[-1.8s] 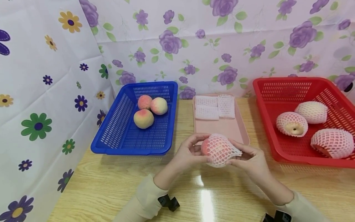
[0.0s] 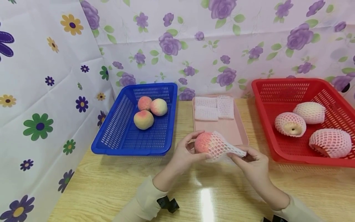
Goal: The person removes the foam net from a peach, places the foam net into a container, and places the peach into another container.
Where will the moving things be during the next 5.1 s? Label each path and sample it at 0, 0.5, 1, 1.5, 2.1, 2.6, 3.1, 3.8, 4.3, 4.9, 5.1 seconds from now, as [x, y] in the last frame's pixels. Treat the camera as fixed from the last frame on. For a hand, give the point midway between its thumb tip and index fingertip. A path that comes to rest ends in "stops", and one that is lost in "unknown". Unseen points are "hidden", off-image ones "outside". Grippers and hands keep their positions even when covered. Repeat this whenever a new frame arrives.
pink peach: [209, 145] [204, 142] [196, 141] [178, 135] [158, 128] [144, 127] [135, 129] [134, 135] stops
white foam net: [222, 146] [224, 146] [229, 153] [234, 149] [228, 126] [218, 118] [212, 116] [210, 123] stops
left hand: [205, 142] [201, 138] [192, 137] [174, 131] [154, 124] [144, 123] [135, 125] [134, 130] stops
right hand: [227, 151] [230, 149] [231, 147] [234, 139] [228, 115] [223, 108] [219, 109] [215, 117] [215, 122] stops

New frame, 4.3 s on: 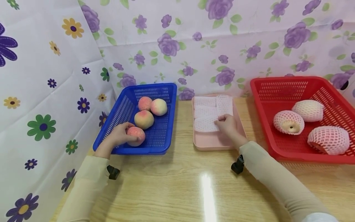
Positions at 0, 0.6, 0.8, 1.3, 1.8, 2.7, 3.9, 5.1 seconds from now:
left hand: [136, 132] [135, 132] [135, 130] [136, 128] [142, 115] [179, 107] [208, 115] [247, 133]
right hand: [214, 121] [213, 122] [215, 120] [215, 119] [218, 114] [231, 107] [265, 102] [283, 109]

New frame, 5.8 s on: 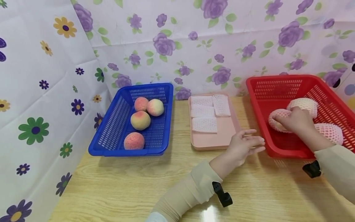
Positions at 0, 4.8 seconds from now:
pink and yellow peach: [281, 121] [278, 114]
white foam net: [280, 120] [280, 112]
left hand: [256, 134] [262, 137]

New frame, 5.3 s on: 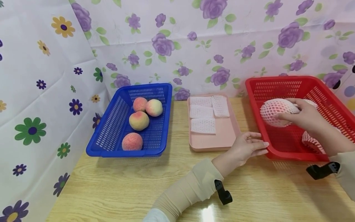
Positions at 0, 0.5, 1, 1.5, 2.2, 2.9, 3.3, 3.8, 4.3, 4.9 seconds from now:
pink and yellow peach: [276, 113] [276, 112] [270, 112] [264, 116] [252, 127] [235, 139] [223, 144] [213, 156] [209, 165] [210, 166]
white foam net: [278, 112] [278, 110] [272, 111] [267, 116] [254, 126] [236, 139] [224, 143] [214, 156] [210, 164] [210, 165]
left hand: [261, 138] [259, 140] [250, 129] [243, 120] [238, 126] [222, 137] [211, 140] [204, 152] [201, 160] [201, 161]
right hand: [275, 107] [274, 107] [269, 107] [264, 112] [252, 122] [235, 132] [225, 139] [215, 150] [211, 157] [211, 157]

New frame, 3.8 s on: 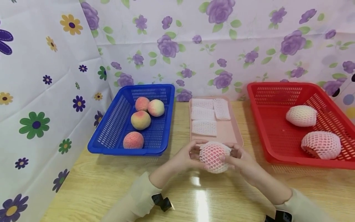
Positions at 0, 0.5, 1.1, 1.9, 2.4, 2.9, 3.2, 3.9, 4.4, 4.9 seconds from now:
pink and yellow peach: [214, 157] [210, 166] [210, 167] [211, 166] [213, 167] [212, 169] [211, 168] [210, 168] [210, 166] [209, 164]
white foam net: [215, 157] [210, 165] [211, 166] [212, 166] [214, 167] [214, 168] [215, 168] [214, 168] [214, 166] [215, 163]
left hand: [205, 153] [201, 161] [202, 162] [204, 163] [206, 164] [209, 166] [211, 167] [211, 165] [202, 162] [200, 161]
right hand: [217, 151] [212, 158] [212, 158] [210, 162] [214, 163] [215, 165] [216, 164] [218, 166] [219, 165] [216, 163]

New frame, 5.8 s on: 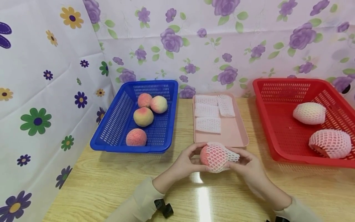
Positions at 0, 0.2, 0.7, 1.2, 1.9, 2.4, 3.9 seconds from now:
pink and yellow peach: [214, 157] [212, 155] [211, 158] [205, 157] [190, 144] [165, 130] [157, 126]
white foam net: [220, 157] [219, 155] [219, 157] [215, 156] [219, 140] [223, 126] [232, 117]
left hand: [206, 155] [205, 154] [206, 154] [201, 153] [187, 142] [162, 129] [156, 125]
right hand: [222, 155] [221, 155] [222, 156] [221, 155] [225, 138] [230, 123] [236, 118]

